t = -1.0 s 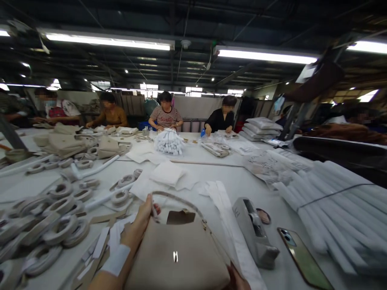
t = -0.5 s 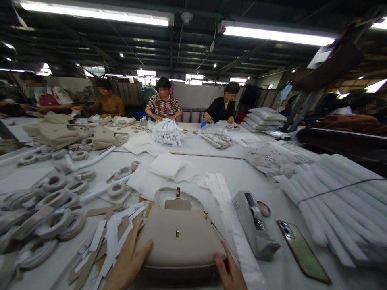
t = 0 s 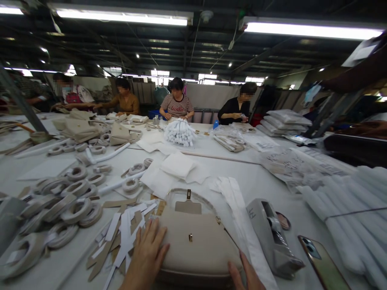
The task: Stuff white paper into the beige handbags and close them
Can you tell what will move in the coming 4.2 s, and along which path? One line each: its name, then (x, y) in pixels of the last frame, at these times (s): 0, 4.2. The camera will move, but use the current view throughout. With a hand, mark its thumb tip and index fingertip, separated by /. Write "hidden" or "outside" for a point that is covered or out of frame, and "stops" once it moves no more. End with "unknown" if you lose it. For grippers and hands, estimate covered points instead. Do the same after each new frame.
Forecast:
left hand: (165, 243)/(167, 227) (190, 259)/(192, 250)
right hand: (232, 261)/(238, 242) (189, 248)/(187, 243)

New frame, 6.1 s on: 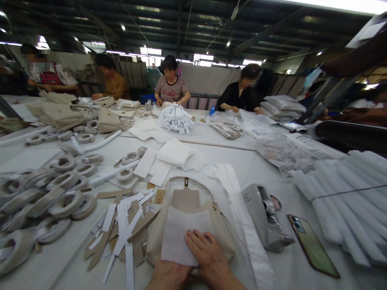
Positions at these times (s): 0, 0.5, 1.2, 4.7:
white paper sheet: (186, 234) (186, 234) (189, 231) (190, 226)
left hand: (193, 279)/(195, 249) (192, 278)/(195, 252) (191, 280)/(188, 237) (192, 239)/(187, 234)
right hand: (195, 253)/(185, 237) (196, 251)/(184, 237) (193, 267)/(185, 240) (196, 235)/(190, 232)

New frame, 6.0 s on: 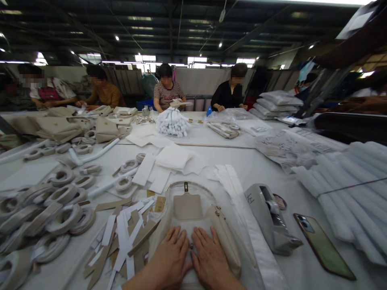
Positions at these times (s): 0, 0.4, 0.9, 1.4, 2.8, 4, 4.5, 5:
beige handbag: (190, 240) (190, 240) (190, 240) (190, 240) (190, 248) (189, 246) (190, 246) (190, 242)
white paper sheet: (189, 238) (188, 232) (188, 235) (188, 234) (189, 250) stops
left hand: (193, 262)/(191, 240) (186, 256)/(190, 232) (194, 268)/(193, 246) (191, 276)/(195, 248) outside/(195, 249) outside/(194, 249) outside/(193, 247) outside/(195, 245)
right hand: (192, 251)/(190, 236) (194, 246)/(189, 230) (195, 247)/(189, 231) (200, 249)/(190, 233) (191, 248)/(183, 241) (188, 248)/(191, 247) (189, 246)/(186, 246) (207, 256)/(201, 248)

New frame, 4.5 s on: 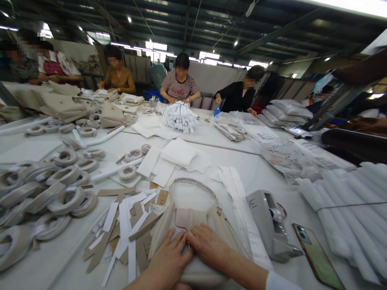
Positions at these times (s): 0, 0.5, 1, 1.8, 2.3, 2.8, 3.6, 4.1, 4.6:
beige handbag: (190, 242) (193, 240) (195, 239) (194, 239) (195, 239) (193, 235) (197, 208) (199, 209) (198, 206)
white paper sheet: (193, 256) (193, 256) (193, 256) (193, 256) (193, 256) (193, 256) (199, 223) (201, 205) (202, 202)
translucent white wrapping strip: hidden hidden hidden hidden hidden (243, 212) (229, 243) hidden hidden
left hand: outside/(196, 244) outside/(198, 243) (162, 246)/(159, 225) (161, 237)/(154, 219) (159, 237)/(154, 221) (175, 264)/(194, 246) (179, 226)/(186, 202) (186, 233)/(196, 210) (186, 229)/(197, 208)
right hand: (191, 242)/(188, 242) (211, 256)/(206, 248) (213, 254)/(207, 243) (214, 256)/(206, 242) (225, 254)/(217, 241) (254, 233)/(251, 232) (233, 280)/(233, 288) (199, 244)/(193, 228) (190, 229)/(181, 218)

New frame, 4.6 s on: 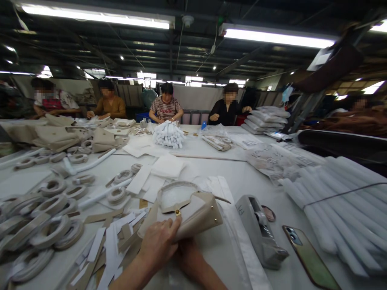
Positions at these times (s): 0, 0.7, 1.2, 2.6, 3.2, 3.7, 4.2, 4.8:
beige handbag: (180, 216) (177, 223) (176, 219) (182, 227) (180, 229) (177, 224) stops
white paper sheet: (180, 210) (178, 216) (175, 213) (184, 225) (182, 227) (179, 222) stops
translucent white wrapping strip: hidden (232, 217) (208, 251) hidden hidden outside outside outside
left hand: (168, 240)/(179, 218) (165, 247)/(176, 223) (165, 240)/(175, 217) (174, 247)/(183, 232) (170, 249)/(181, 236) (165, 248)/(178, 233) outside/(183, 270) outside/(174, 265)
right hand: (177, 244)/(168, 233) (233, 241)/(235, 246) outside (200, 251)/(190, 241) (201, 258)/(196, 253) (200, 259)/(198, 253) unknown

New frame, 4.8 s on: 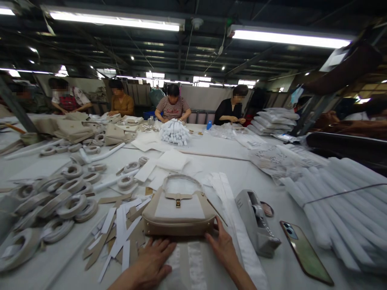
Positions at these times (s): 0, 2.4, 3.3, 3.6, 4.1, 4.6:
white paper sheet: (178, 206) (178, 206) (178, 206) (182, 208) (181, 210) (182, 216)
white foam roll: hidden hidden (198, 260) (192, 272) stops

